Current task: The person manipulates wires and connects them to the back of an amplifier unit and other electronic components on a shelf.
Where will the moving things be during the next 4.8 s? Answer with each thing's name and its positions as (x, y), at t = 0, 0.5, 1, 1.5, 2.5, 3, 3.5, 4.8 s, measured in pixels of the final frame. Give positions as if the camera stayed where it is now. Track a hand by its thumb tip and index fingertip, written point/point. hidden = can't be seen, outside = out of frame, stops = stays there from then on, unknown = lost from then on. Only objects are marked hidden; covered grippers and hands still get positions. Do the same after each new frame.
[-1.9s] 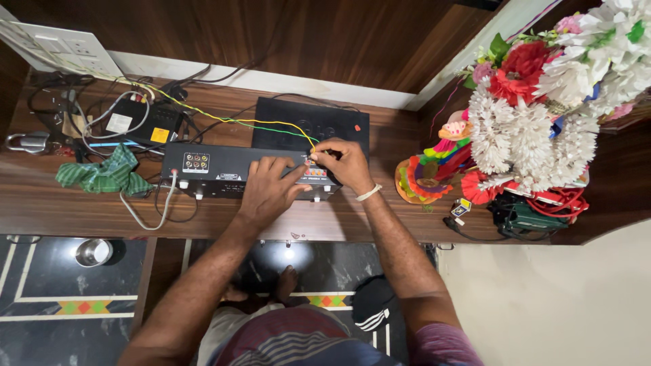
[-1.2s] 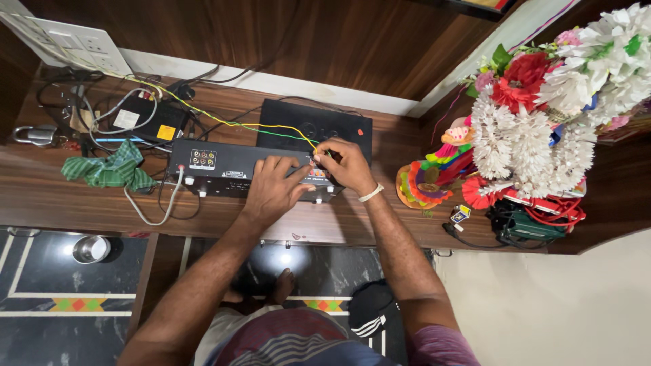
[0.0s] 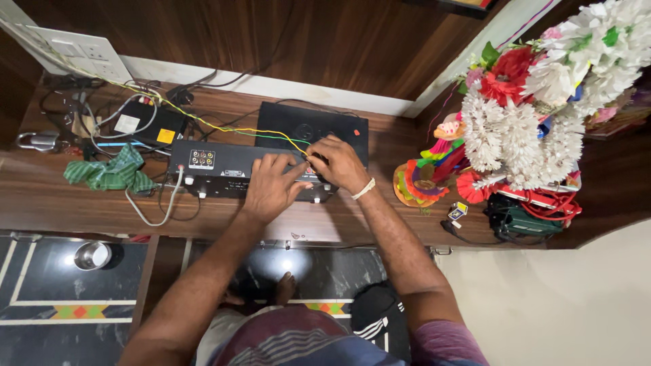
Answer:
right hand: (309, 160)/(311, 153) (316, 157)/(317, 151) (311, 159)/(311, 153) (309, 158)/(308, 152) (309, 158)/(308, 151) (317, 156)/(316, 155) (314, 158)/(314, 156) (320, 151)/(314, 148)

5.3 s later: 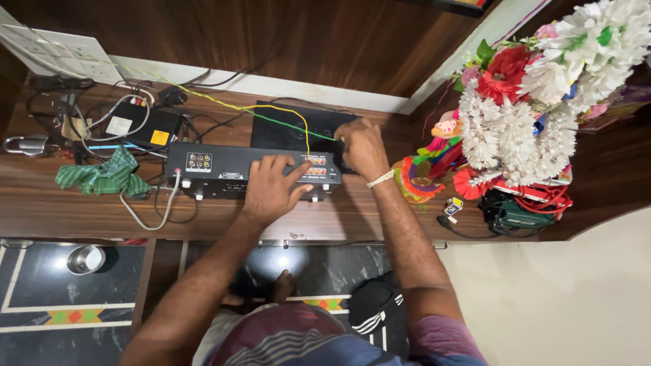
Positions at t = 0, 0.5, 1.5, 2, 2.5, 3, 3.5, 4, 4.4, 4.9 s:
yellow and green twisted wire: (236, 108) (231, 116) (227, 125) (227, 130) (225, 128) (226, 127) (226, 127) (227, 129) (229, 135) (231, 137)
right hand: (348, 143)/(338, 138) (320, 152)/(320, 151) (318, 153)/(315, 148) (312, 157)/(311, 150) (314, 158)/(314, 152) (314, 160)/(316, 158) (314, 160)/(316, 157) (314, 160)/(315, 157) (323, 164)/(317, 150) (321, 160)/(318, 152)

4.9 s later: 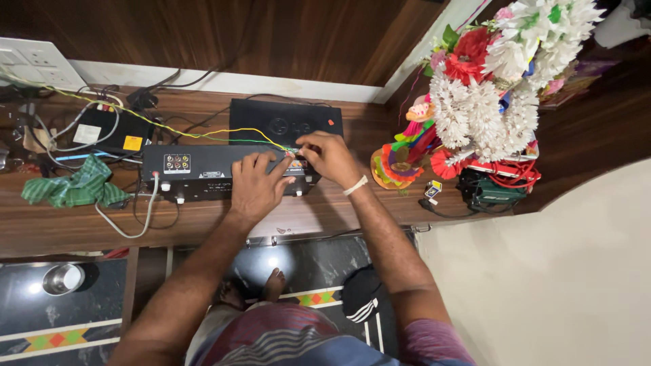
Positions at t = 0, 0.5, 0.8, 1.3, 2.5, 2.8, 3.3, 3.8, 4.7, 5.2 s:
pink and blue twisted wire: (470, 18) (470, 18) (470, 18) (470, 18) (470, 18) (470, 18) (470, 18) (431, 43) outside outside
left hand: (293, 181)/(291, 158) (292, 179)/(289, 157) (291, 179)/(289, 157) (287, 179)/(288, 155) (289, 175)/(287, 153) (287, 176)/(288, 153) (290, 175)/(288, 150) (296, 173)/(290, 149) (306, 142)/(299, 131) (311, 149)/(310, 145)
right hand: (302, 150)/(299, 143) (296, 154)/(295, 150) (297, 153)/(295, 150) (282, 166)/(288, 161) (306, 363)/(305, 361) (324, 331)/(320, 334) (361, 116)/(382, 100) (374, 102)/(385, 90) (321, 125)/(322, 115) (319, 147)/(318, 136)

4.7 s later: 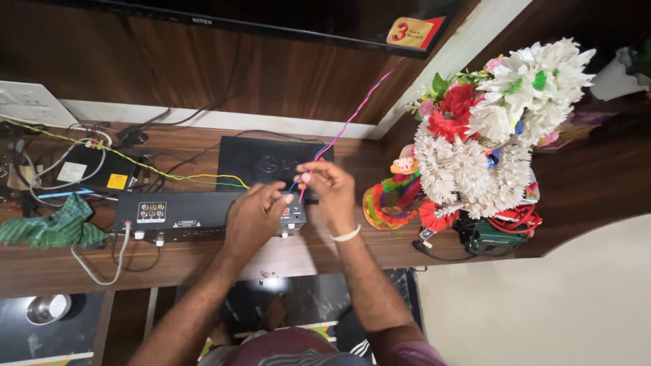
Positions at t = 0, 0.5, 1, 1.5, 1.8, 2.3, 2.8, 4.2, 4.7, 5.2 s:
pink and blue twisted wire: (354, 115) (375, 123) (386, 150) (377, 153) (370, 170) (360, 176) (350, 182) (416, 186) (418, 166) (423, 176)
left hand: (288, 197)/(282, 184) (292, 204)/(292, 199) (278, 206)/(278, 194) (272, 221)/(270, 207) (273, 218)/(273, 207) (269, 217)/(272, 212) (271, 235)/(269, 219) (285, 227)/(284, 222) (282, 216)/(289, 218) (285, 213)/(281, 211)
right hand: (306, 177)/(306, 167) (303, 199)/(303, 187) (305, 192)/(305, 186) (299, 192)/(301, 185) (295, 200)/(298, 192) (296, 208)/(296, 201) (292, 209)/(295, 204) (303, 209)/(304, 205) (302, 203)/(301, 199) (300, 210)/(301, 205)

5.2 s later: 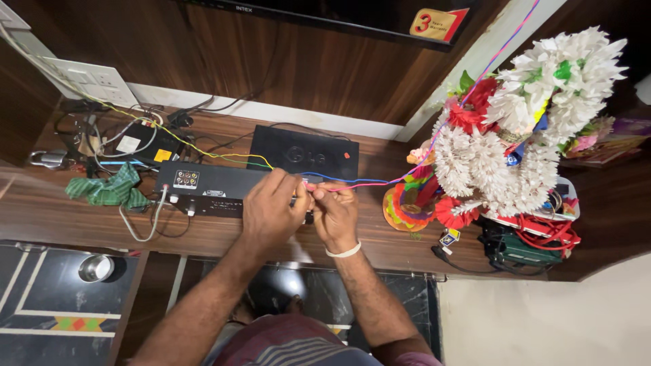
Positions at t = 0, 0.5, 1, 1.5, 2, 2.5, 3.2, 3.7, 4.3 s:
pink and blue twisted wire: (433, 142) (434, 143) (434, 136) (435, 137) (405, 114) (425, 124) (418, 128) (393, 123) (443, 124)
left hand: (303, 184)/(300, 181) (308, 194)/(309, 185) (307, 195)/(314, 188) (309, 194)/(311, 187) (318, 198)/(324, 196) (324, 204)/(327, 197) (309, 186)/(315, 177) (257, 150)/(255, 137) (327, 186)/(330, 168)
right hand: (319, 190)/(321, 185) (327, 199)/(331, 189) (321, 197)/(322, 191) (323, 198)/(323, 192) (330, 197)/(331, 191) (332, 204)/(334, 196) (338, 213)/(336, 205) (408, 225)/(405, 216) (349, 191)/(347, 178)

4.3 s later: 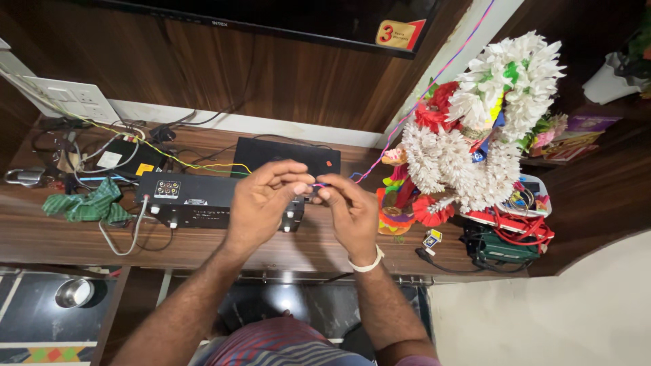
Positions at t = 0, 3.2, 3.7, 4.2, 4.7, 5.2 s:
pink and blue twisted wire: (405, 120) (438, 141) (441, 125) (435, 113) (432, 125) (443, 99)
left hand: (301, 185)/(302, 168) (258, 147)/(255, 136) (280, 93)/(275, 76) (277, 69)/(274, 51) (250, 79)/(245, 59) (242, 71)/(236, 59)
right hand: (322, 189)/(320, 177) (394, 331)/(406, 325) unknown

